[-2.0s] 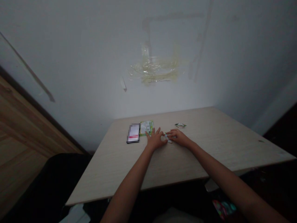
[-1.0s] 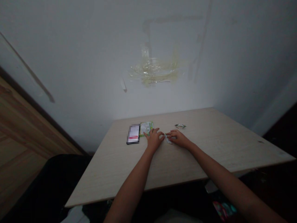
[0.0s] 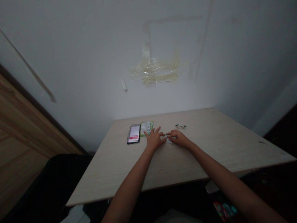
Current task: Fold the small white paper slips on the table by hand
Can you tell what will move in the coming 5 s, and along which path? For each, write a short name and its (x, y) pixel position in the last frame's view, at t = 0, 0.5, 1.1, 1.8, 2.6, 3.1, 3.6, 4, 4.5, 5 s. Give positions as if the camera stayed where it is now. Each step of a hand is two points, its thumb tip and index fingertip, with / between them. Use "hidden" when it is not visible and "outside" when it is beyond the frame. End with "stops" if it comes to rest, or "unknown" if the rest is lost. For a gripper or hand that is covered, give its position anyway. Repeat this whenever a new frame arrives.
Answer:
left hand: (166, 139)/(165, 136) (167, 142)/(165, 136) (167, 141)/(165, 135) (167, 141)/(166, 138) (170, 144)/(166, 139) (166, 140)/(167, 136) (164, 140)/(165, 139) (165, 140)/(167, 139) (165, 138)/(165, 138) (167, 141)/(167, 140)

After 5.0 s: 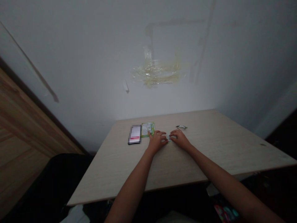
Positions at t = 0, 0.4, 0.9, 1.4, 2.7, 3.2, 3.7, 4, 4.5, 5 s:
left hand: (168, 142)/(168, 141) (168, 142)/(169, 137) (167, 141)/(168, 139) (167, 141)/(168, 138) (169, 142)/(168, 138) (169, 143)/(168, 138) (166, 142)/(168, 137) stops

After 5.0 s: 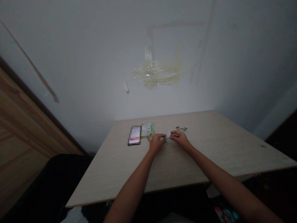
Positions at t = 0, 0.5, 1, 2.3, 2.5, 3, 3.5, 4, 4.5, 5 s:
right hand: (170, 137)/(170, 134) (169, 137)/(168, 134) (169, 137)/(168, 136) (169, 138)/(170, 140) (170, 138)/(170, 139) (170, 139)/(170, 140) (170, 139)/(170, 140) (170, 137)/(169, 138) (178, 134)/(176, 129) (181, 133)/(180, 128)

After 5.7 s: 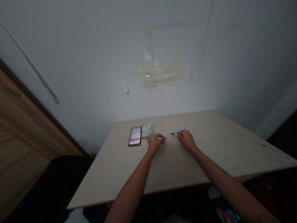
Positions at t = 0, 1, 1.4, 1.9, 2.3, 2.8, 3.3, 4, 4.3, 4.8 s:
folded paper piece with dark tips: (176, 135) (170, 135) (171, 135) (170, 136) stops
right hand: (178, 133)/(177, 134) (172, 135)/(174, 137) (172, 135)/(173, 135) (172, 136)/(170, 132) (170, 137)/(170, 134) (170, 140)/(169, 133) stops

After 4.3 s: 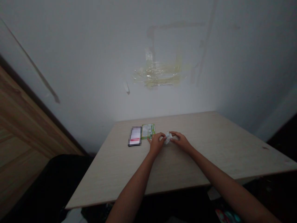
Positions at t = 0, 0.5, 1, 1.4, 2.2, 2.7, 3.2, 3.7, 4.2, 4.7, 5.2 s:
folded paper piece with dark tips: (170, 136) (170, 138) (170, 138) (171, 138) (170, 139) (170, 139) (170, 139) stops
right hand: (171, 139)/(169, 133) (170, 142)/(169, 132) (172, 140)/(171, 133) (172, 140)/(172, 134) (172, 140)/(172, 137) (171, 140)/(170, 137) (171, 140)/(170, 137) (170, 143)/(171, 142) stops

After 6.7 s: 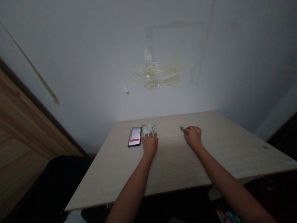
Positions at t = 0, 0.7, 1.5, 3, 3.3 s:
flat white paper slip with green edge: (149, 131) (150, 131) (164, 136) (166, 139) (166, 137)
left hand: (157, 139)/(156, 133) (156, 136)/(156, 136) (163, 139)/(163, 136) (162, 139)/(161, 135) (168, 147)/(166, 140)
right hand: (186, 132)/(183, 132) (185, 133)/(184, 133) (184, 134)/(181, 133) (173, 144)/(171, 139) (173, 144)/(171, 140)

